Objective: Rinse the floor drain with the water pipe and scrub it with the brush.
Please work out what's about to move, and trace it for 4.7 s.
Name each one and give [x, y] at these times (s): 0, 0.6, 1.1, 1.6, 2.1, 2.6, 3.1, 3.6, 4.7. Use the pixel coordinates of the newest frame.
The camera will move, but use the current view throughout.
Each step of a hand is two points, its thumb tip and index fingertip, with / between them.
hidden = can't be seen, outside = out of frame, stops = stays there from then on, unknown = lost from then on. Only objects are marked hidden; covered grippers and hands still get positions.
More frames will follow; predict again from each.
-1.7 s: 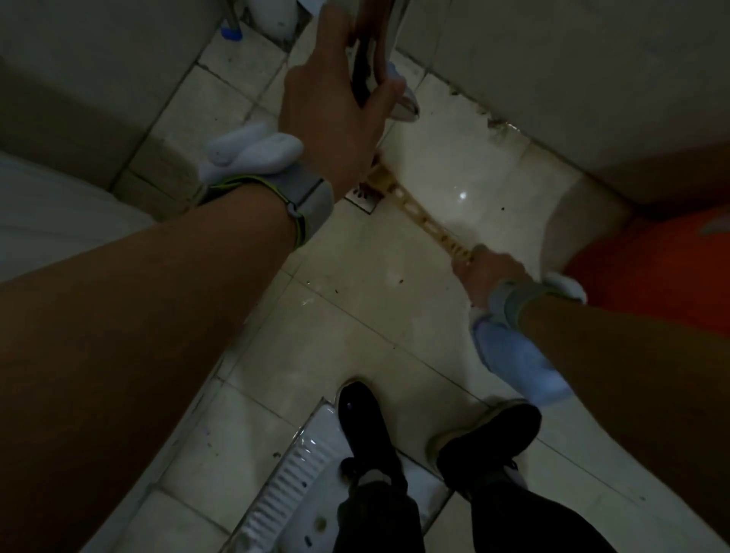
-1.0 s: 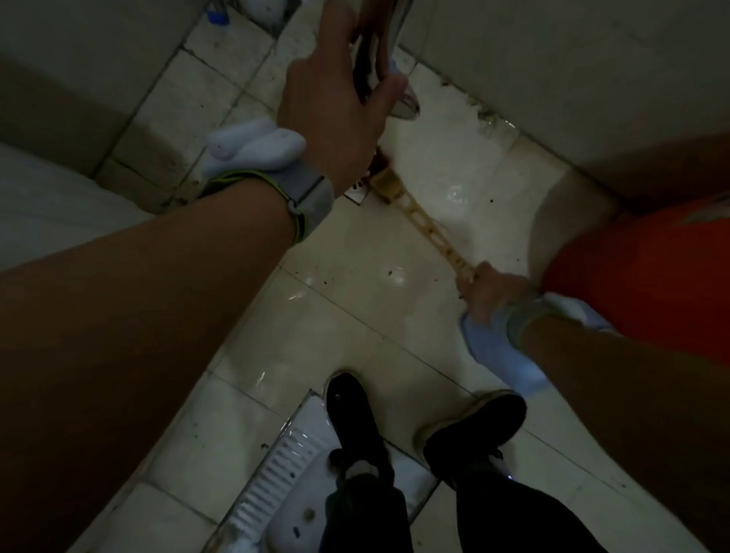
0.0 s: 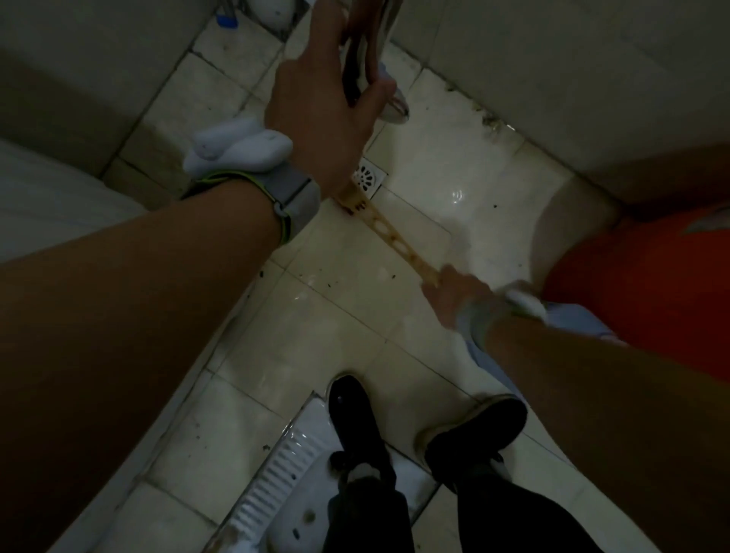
yellow long-handled scrub brush: [384, 231] [392, 194] [406, 202] [445, 250] [417, 214] [405, 215] [375, 267] [373, 240] [409, 196]
chrome shower head with metal hose: [370, 59] [378, 59] [376, 71] [381, 53] [402, 55] [392, 69] [356, 60] [344, 52] [334, 61]
left hand: [393, 60]/[356, 16] [403, 59]/[363, 17] [402, 72]/[360, 26] [404, 66]/[357, 23] [428, 70]/[384, 19] [419, 72]/[376, 28] [383, 72]/[339, 29] [370, 64]/[326, 24] [358, 54]/[315, 2]
right hand: [424, 280]/[436, 285] [427, 231]/[433, 226] [450, 246]/[452, 252] [490, 322]/[498, 333] [451, 273]/[458, 279] [459, 253]/[477, 257] [435, 311]/[452, 316] [415, 295]/[425, 296] [460, 241]/[477, 257]

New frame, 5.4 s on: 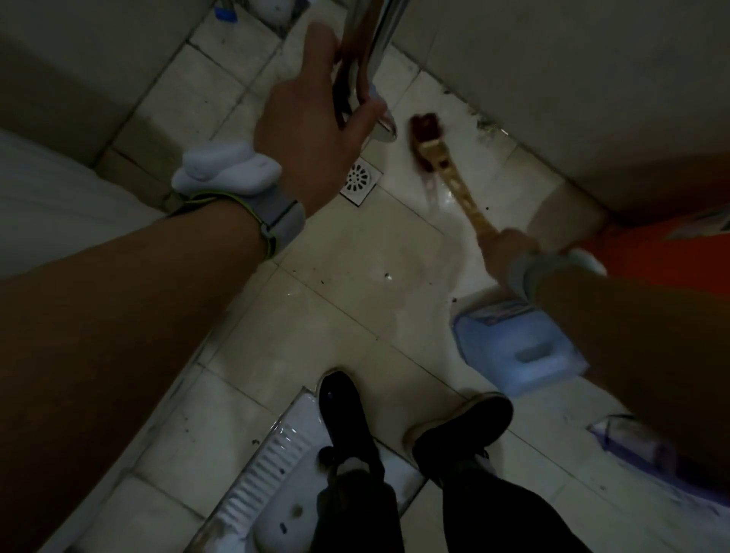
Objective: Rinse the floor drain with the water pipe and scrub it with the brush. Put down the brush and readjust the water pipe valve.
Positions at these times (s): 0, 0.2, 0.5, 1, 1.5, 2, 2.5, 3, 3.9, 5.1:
yellow long-handled scrub brush: [454, 184] [444, 189] [405, 266] [420, 225] [563, 280] [576, 292] [684, 267] outside hidden hidden
chrome shower head with metal hose: [358, 73] [360, 68] [344, 59] [387, 77] [575, 80] [635, 54] outside stops
left hand: [379, 88]/[330, 37] [380, 81]/[334, 32] [366, 84]/[320, 40] [406, 110]/[360, 59] [575, 127]/[536, 117] [641, 103]/[605, 76] outside unknown
right hand: [486, 245]/[496, 233] [477, 251]/[484, 253] [458, 328]/[472, 335] [465, 285]/[468, 282] [589, 358]/[601, 349] [593, 371]/[605, 357] [650, 294]/[658, 270] unknown

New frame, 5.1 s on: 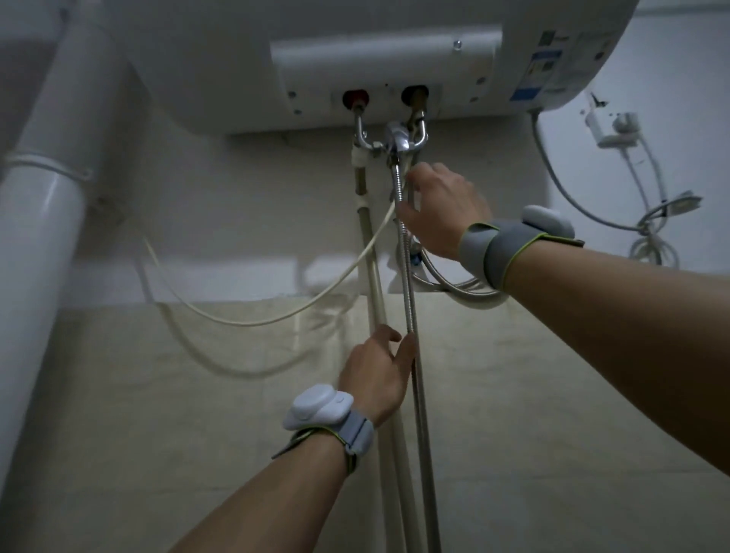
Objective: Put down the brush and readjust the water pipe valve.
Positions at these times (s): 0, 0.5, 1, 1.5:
chrome shower head with metal hose: [415, 353] [415, 332] [412, 329] [414, 356]
left hand: [418, 331]/[405, 342] [423, 313]/[415, 326] [419, 312]/[414, 324] [415, 329]/[401, 319]
right hand: [401, 195]/[408, 179] [398, 169]/[401, 151] [408, 186]/[400, 147] [410, 189]/[407, 177]

